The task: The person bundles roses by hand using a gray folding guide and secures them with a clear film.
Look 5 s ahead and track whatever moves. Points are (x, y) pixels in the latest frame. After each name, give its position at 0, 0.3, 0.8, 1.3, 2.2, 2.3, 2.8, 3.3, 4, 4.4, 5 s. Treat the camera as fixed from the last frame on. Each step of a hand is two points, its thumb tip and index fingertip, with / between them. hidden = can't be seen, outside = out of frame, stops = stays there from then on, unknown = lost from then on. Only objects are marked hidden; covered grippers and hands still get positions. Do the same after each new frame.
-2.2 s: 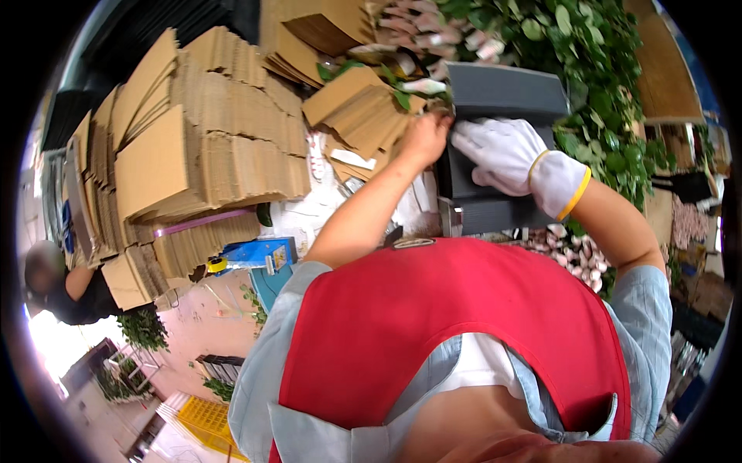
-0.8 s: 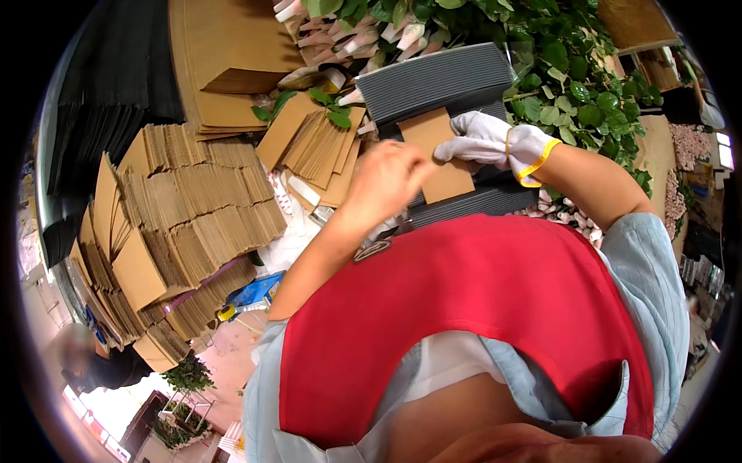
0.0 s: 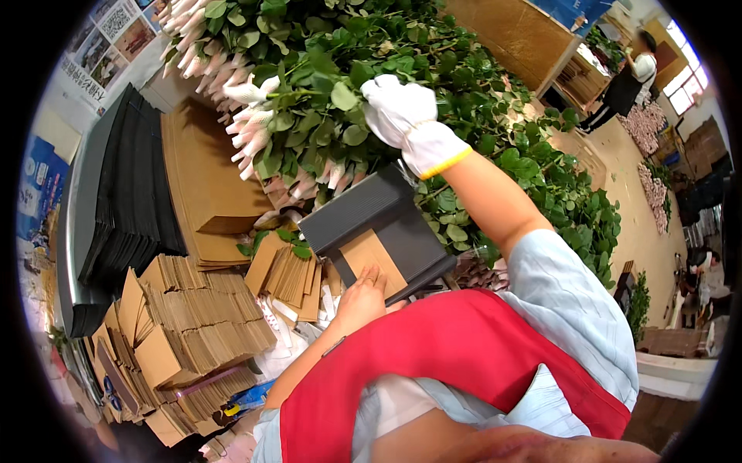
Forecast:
small brown cardboard piece: (373, 262) (371, 259) (358, 248) stops
pink rose with leafy stem: (325, 95) (366, 122) (422, 251) (420, 276) (417, 264) (415, 260) (422, 254) (408, 274) hidden hidden (388, 265)
pair of pink roses with leafy stems: hidden hidden hidden hidden hidden hidden (352, 112) (412, 225) (394, 271) (390, 271) (395, 235)
left hand: (401, 305)/(380, 275) (398, 296)/(379, 273) (364, 278)/(374, 265) (377, 314)/(380, 294) (380, 304)/(383, 283) (379, 301)/(381, 280) (391, 300)/(394, 279) (381, 295)/(379, 279) (377, 294)/(376, 278) (370, 298)/(371, 274) (359, 283)/(357, 273)
right hand: (371, 103)/(372, 90) (434, 107)/(427, 95) (484, 227)/(468, 219) (420, 189)/(414, 186) (414, 179)/(406, 174) (419, 173)/(417, 168) (410, 105)/(414, 101) (490, 182)/(470, 161) (412, 270)/(405, 266) (400, 253)/(398, 248) (480, 201)/(482, 199)

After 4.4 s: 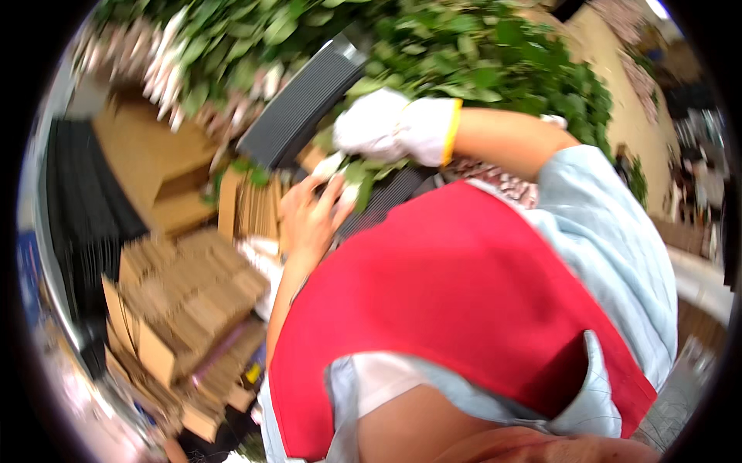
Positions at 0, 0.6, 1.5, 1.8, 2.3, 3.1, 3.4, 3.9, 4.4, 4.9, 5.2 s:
pink rose with leafy stem: hidden (358, 163) (371, 173) (378, 169) hidden hidden hidden hidden hidden hidden hidden
pair of pink roses with leafy stems: (359, 168) (358, 128) (367, 135) (374, 130) (366, 134) (359, 136) (359, 124) (359, 123) (357, 146) (358, 132) (364, 131)
pink rose with leafy stem: hidden hidden hidden hidden hidden outside outside (249, 18) (334, 129) stops
left hand: (347, 204)/(339, 177) (331, 191)/(326, 181) (342, 191)/(324, 161) (348, 193)/(327, 159) (344, 195)/(332, 169) (337, 193)/(330, 173) (329, 183)/(327, 166) (328, 174)/(307, 151) (327, 186)/(308, 169) (332, 177)/(313, 159) (331, 170)/(319, 160)
right hand: (366, 144)/(362, 140) (445, 67)/(447, 66) (445, 53)/(435, 50) (456, 82)/(444, 78) outside outside unknown

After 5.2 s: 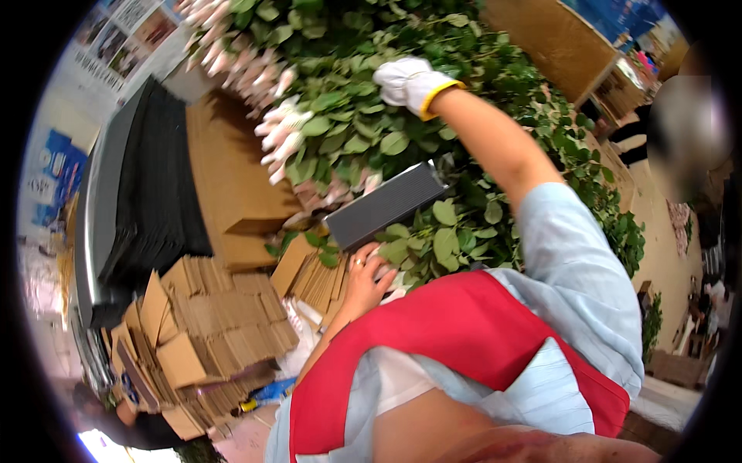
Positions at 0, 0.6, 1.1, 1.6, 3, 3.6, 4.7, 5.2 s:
pair of pink roses with leafy stems: (431, 252) (427, 251) (399, 267) (413, 263) (413, 264) (410, 267) (411, 266) (423, 263)
pink rose with leafy stem: (406, 237) (405, 240) (377, 243) (392, 247) (392, 241) (387, 245) (391, 245) (411, 249)
pink rose with leafy stem: hidden (472, 19) (410, 283) (421, 270) (420, 268) (408, 280) (416, 267) (400, 222)
left hand: (393, 275)/(386, 263) (383, 265)/(383, 254) (372, 258)/(359, 238) (384, 263)/(377, 246) (356, 311)/(343, 301) (378, 309)/(375, 303) (332, 324)/(323, 304) (396, 271)/(386, 251)
right hand: (396, 84)/(395, 83) (531, 39)/(528, 29) (389, 252)/(397, 235) (426, 268)/(402, 257) (426, 266)/(400, 258) (422, 273)/(399, 261) (427, 270)/(411, 257) (416, 229)/(408, 214)

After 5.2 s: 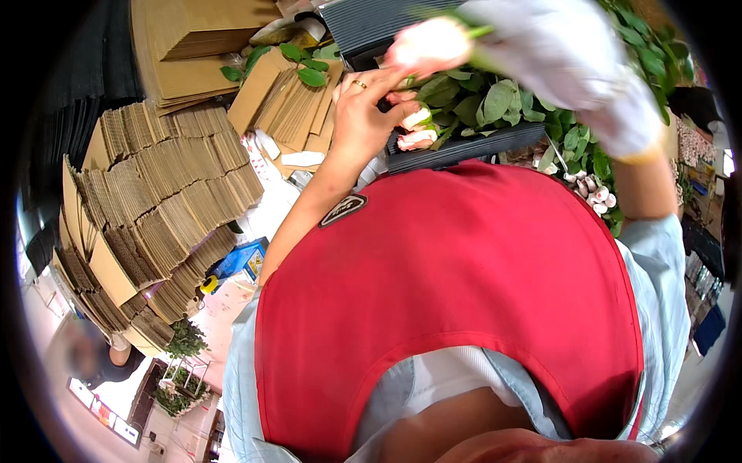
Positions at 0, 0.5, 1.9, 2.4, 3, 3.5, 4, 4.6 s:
pair of pink roses with leafy stems: (458, 106) (466, 105) (451, 115) (444, 110) (437, 103) (441, 101) stops
pink rose with leafy stem: (470, 37) hidden (441, 50) (446, 46) (445, 49) (445, 49) (445, 49) (437, 52)
left hand: (416, 107)/(410, 76) (415, 108)/(417, 76) (416, 111)/(414, 78) (416, 104)/(413, 71) (422, 132)/(412, 92) (425, 124)/(413, 87) (427, 131)/(417, 92) (429, 129)/(419, 95)
right hand: (492, 57)/(486, 32) (598, 69)/(602, 56) (443, 66)/(429, 54) (428, 98)/(433, 89) (444, 117)/(458, 113) (462, 128)/(474, 128) (477, 131)/(486, 131) (455, 82)/(450, 73)

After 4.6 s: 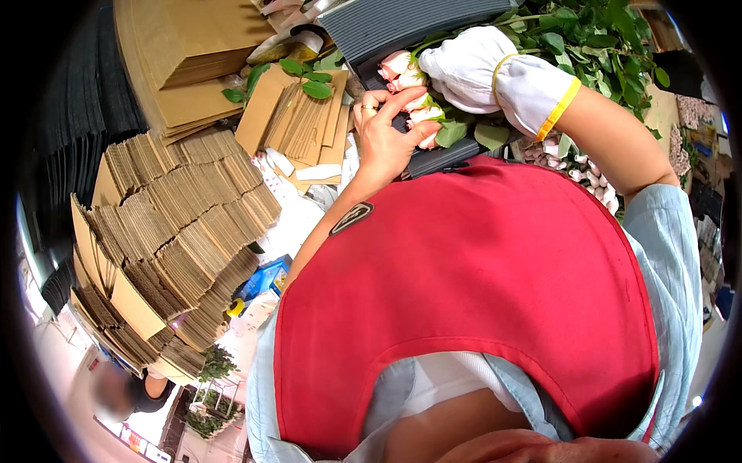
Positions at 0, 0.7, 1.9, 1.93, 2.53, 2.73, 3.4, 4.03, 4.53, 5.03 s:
gray corrugated wrapper with clear film: (423, 58) (423, 58) (423, 58) (423, 58) (435, 103) (441, 95) (432, 96) (470, 65) (436, 87) (439, 85)
small brown cardboard piece: hidden hidden (429, 88) (419, 84) (434, 110) (424, 109) hidden hidden hidden hidden
gray stapler: hidden hidden hidden hidden hidden hidden hidden hidden (324, 188) (305, 231)
left hand: (436, 129)/(420, 96) (448, 119)/(428, 96) (413, 127)/(398, 89) (441, 123)/(428, 76) (413, 125)/(413, 104) (423, 122)/(419, 73) (430, 126)/(399, 57) (423, 87)/(412, 78) (358, 178)/(330, 184) (332, 250)/(336, 222)
right hand: (452, 78)/(446, 70) (302, 105)/(285, 94) (443, 94)/(443, 99) (442, 96)/(445, 101) (451, 76)/(447, 70) (455, 96)/(457, 90) (420, 99)/(407, 58) (423, 133)/(382, 76) (396, 97)/(403, 72) (400, 102)/(405, 76)

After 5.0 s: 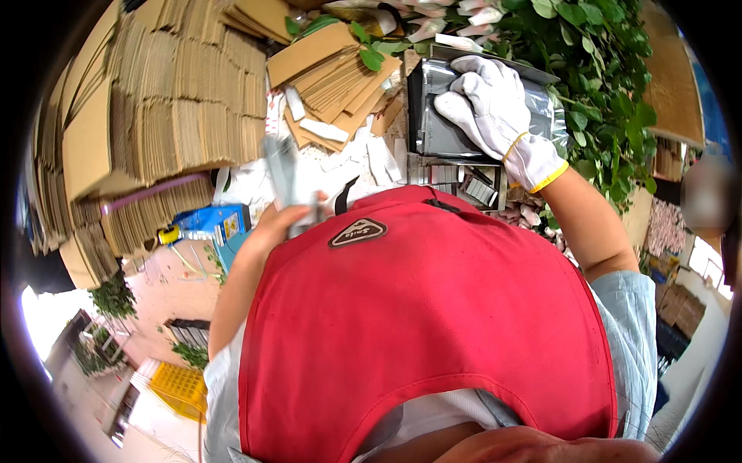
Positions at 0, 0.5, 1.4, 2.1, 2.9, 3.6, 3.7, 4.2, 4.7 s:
gray corrugated wrapper with clear film: (481, 110) (482, 118) (471, 112) (480, 118) (451, 110) (475, 118) (481, 115) stops
gray stapler: (284, 179) (393, 127) (399, 162) (388, 84) (503, 80) (550, 137) (560, 132) (406, 149) (360, 153)
left hand: (304, 209)/(317, 187) (376, 161)/(397, 108) (367, 171)/(381, 145) (355, 80)/(373, 65) (514, 141)/(500, 97) (493, 110)/(518, 99) (500, 115)/(524, 102) (305, 224)/(305, 203) (304, 203)/(296, 188)
right hand: (445, 106)/(460, 88) (457, 98)/(453, 80) (467, 82)/(457, 70) (463, 95)/(453, 82) (516, 119)/(523, 71) (566, 152)/(565, 138) (579, 155)/(572, 140) (397, 147)/(388, 135) (357, 180)/(371, 171)

